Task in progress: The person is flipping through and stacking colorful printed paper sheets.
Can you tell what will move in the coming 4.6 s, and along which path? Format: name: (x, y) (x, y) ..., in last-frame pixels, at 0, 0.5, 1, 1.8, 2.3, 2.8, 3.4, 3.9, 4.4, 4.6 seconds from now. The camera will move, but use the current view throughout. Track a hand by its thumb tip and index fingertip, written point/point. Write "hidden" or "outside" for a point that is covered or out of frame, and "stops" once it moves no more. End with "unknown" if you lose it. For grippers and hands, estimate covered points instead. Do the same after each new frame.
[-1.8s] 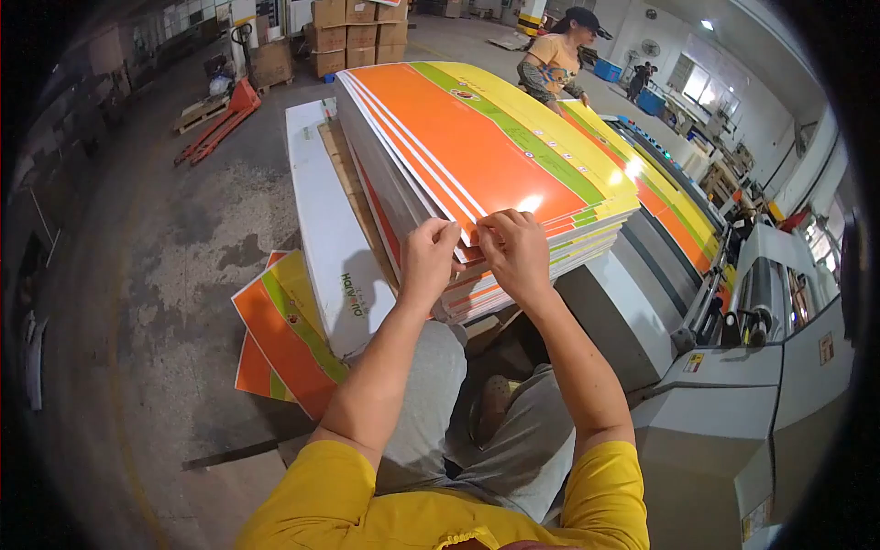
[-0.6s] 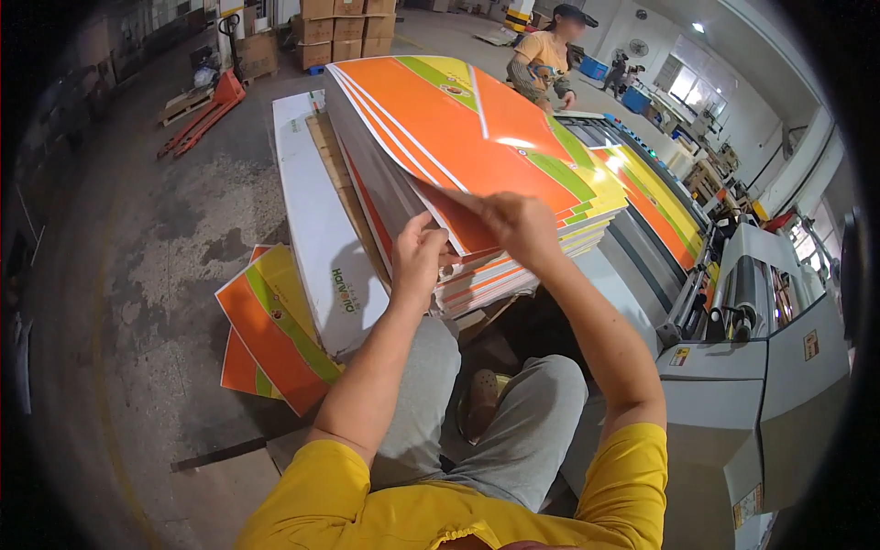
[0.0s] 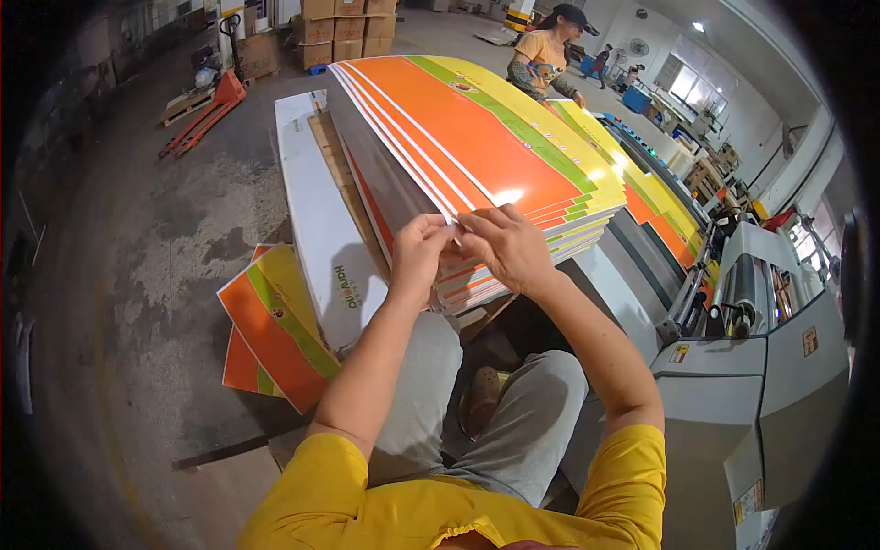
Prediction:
fanned bunch of orange, green and yellow printed sheets: (472, 135) (495, 130) (487, 134) (476, 133) (479, 133) (477, 127) (504, 127) (486, 132) (474, 130) (477, 130)
left hand: (447, 224)/(450, 221) (446, 259)/(449, 241) (453, 258)/(449, 245) (460, 240)/(453, 237) (442, 209)/(420, 181) (439, 208)/(437, 198) (439, 220)/(442, 226) (429, 203)/(445, 207) (438, 214)/(425, 193) (428, 203)/(427, 195)
right hand: (467, 242)/(464, 219) (484, 195)/(483, 186) (478, 211)/(478, 203) (489, 225)/(482, 214) (458, 208)/(471, 216) (472, 202)/(478, 194) (470, 193)/(472, 188) (456, 226)/(457, 212) (476, 216)/(473, 210) (476, 221)/(473, 211)

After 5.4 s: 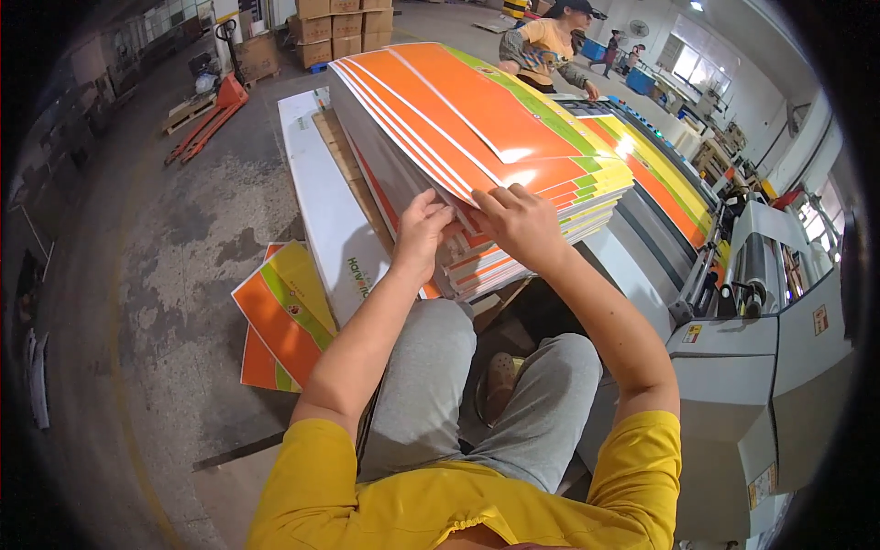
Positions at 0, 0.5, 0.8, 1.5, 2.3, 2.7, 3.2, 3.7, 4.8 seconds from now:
fanned bunch of orange, green and yellow printed sheets: (470, 126) (483, 117) (480, 124) (486, 122) (475, 130) (485, 118) (486, 119) (483, 119) (489, 114)
left hand: (450, 205)/(439, 188) (458, 213)/(464, 222) (458, 209)/(464, 218) (450, 207)/(453, 196) (451, 201)/(437, 189) (455, 206)/(461, 219) (457, 197)/(468, 204) (458, 213)/(461, 200) (456, 197)/(443, 193)
right hand: (479, 209)/(484, 207) (493, 193)/(497, 192) (485, 213)/(485, 207) (485, 219)/(488, 213) (481, 209)/(485, 204) (492, 192)/(494, 193) (474, 209)/(483, 198) (481, 212)/(482, 211) (498, 158)/(502, 162)

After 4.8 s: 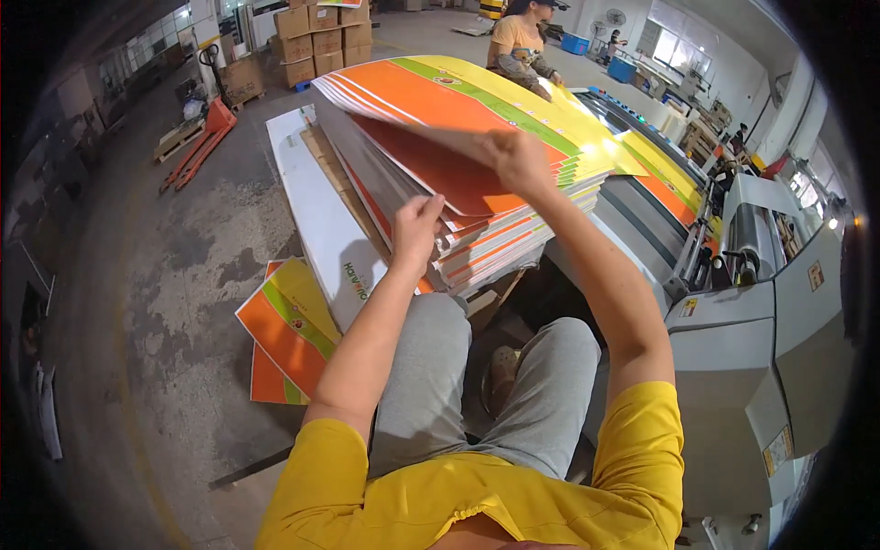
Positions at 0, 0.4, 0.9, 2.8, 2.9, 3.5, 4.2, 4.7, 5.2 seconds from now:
left hand: (441, 197)/(429, 195) (444, 209)/(450, 217) (442, 194)/(452, 207) (437, 198)/(428, 188) (437, 197)/(428, 187) (436, 200)/(426, 193) (436, 196)/(442, 197) (441, 194)/(448, 198) (445, 210)/(447, 217)
right hand: (478, 156)/(482, 160) (462, 204)/(472, 202) (480, 148)/(485, 152) (490, 145)/(480, 139) (499, 133)/(487, 127) (471, 199)/(466, 191) (458, 207)/(467, 202) (460, 197)/(467, 198) (487, 147)/(481, 141)

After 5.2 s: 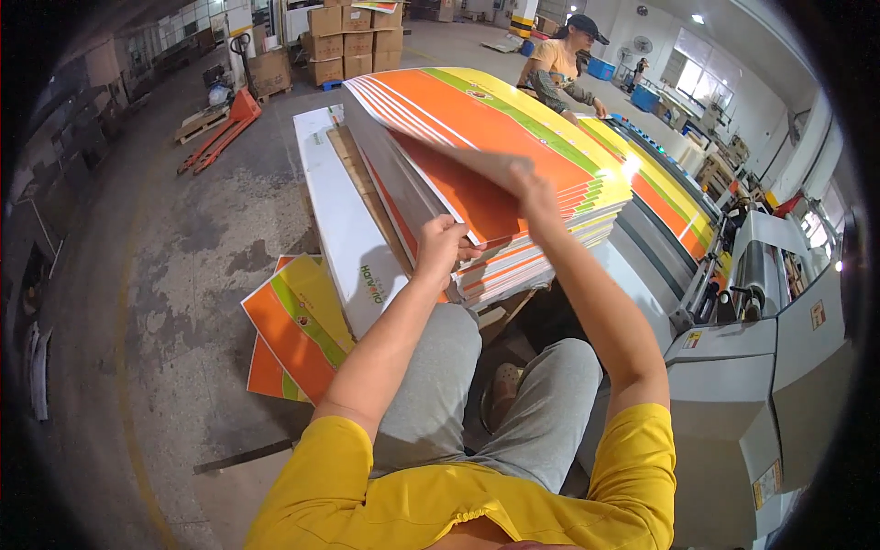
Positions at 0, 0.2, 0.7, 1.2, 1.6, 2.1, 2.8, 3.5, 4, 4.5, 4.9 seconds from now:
left hand: (465, 222)/(465, 229) (462, 223)/(463, 230) (462, 223)/(464, 225) (463, 258)/(465, 241) (468, 243)/(466, 237) (476, 231)/(469, 230) (458, 203)/(453, 199) (463, 221)/(466, 230) (463, 223)/(468, 237) (453, 225)/(457, 232) (451, 223)/(455, 234)
right hand: (511, 164)/(505, 158) (512, 166)/(508, 162) (485, 220)/(481, 210) (509, 160)/(504, 168) (495, 204)/(493, 204) (493, 212)/(490, 205) (494, 207)/(492, 196) (488, 211)/(483, 201) (488, 236)/(484, 213) (558, 260)/(566, 245) (534, 253)/(549, 231)

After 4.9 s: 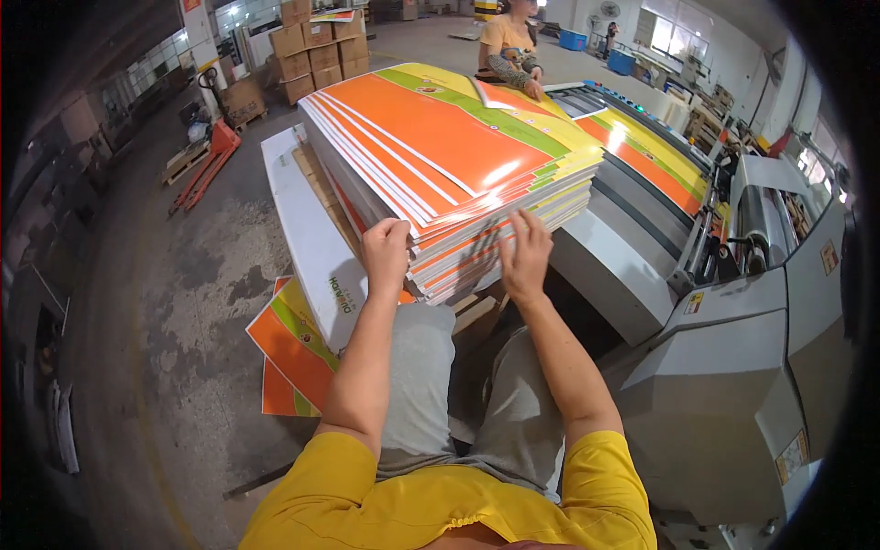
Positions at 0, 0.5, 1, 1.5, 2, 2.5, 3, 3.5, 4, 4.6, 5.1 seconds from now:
left hand: (404, 222)/(411, 233) (398, 227)/(405, 238) (366, 207)/(371, 202) (373, 184)/(373, 191) (381, 182)/(376, 180) (390, 167)/(393, 177) (394, 174)/(397, 184) (395, 171)/(399, 180) (391, 167)/(385, 164) (386, 170)/(391, 179) (352, 175)/(346, 167)
right hand: (501, 238)/(512, 213) (436, 236)/(448, 208) (464, 231)/(499, 200) (551, 263)/(565, 260) (553, 305)/(560, 298) (563, 318)/(567, 306) (550, 307)/(551, 294) (549, 298)/(551, 287) (540, 286)/(545, 273) (523, 301)/(532, 283) (460, 292)/(470, 281)

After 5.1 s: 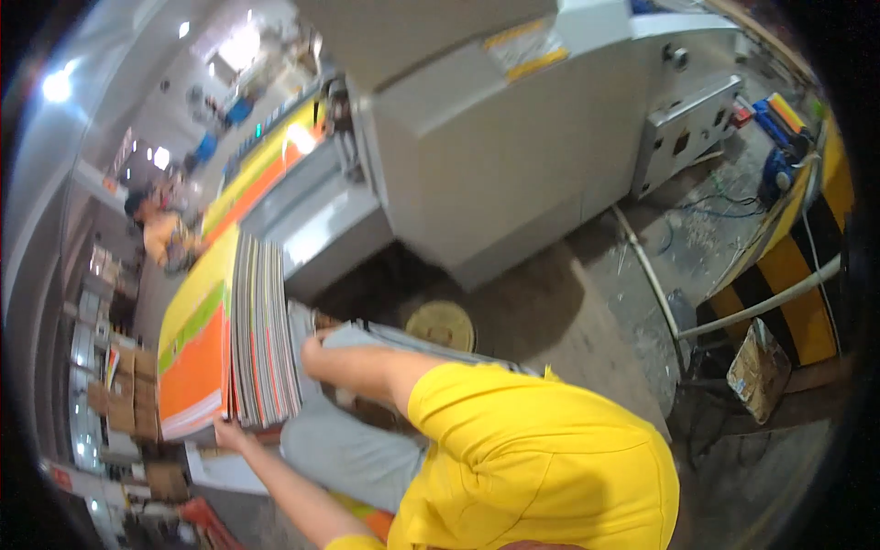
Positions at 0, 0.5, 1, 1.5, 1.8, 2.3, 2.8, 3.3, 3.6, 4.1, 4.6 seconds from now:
left hand: (225, 411)/(218, 412) (220, 419)/(226, 421) (222, 416)/(227, 417) (247, 404)/(254, 402) (247, 398)/(258, 393) stops
right hand: (330, 370)/(328, 357) (332, 413)/(329, 406) (325, 416)/(317, 409) (352, 362)/(354, 356) (265, 350)/(268, 345) (248, 359)/(244, 353) (248, 364)/(248, 357) (243, 351)/(245, 353) (255, 387)/(255, 384) (251, 374)/(249, 369) (255, 325)/(253, 313)

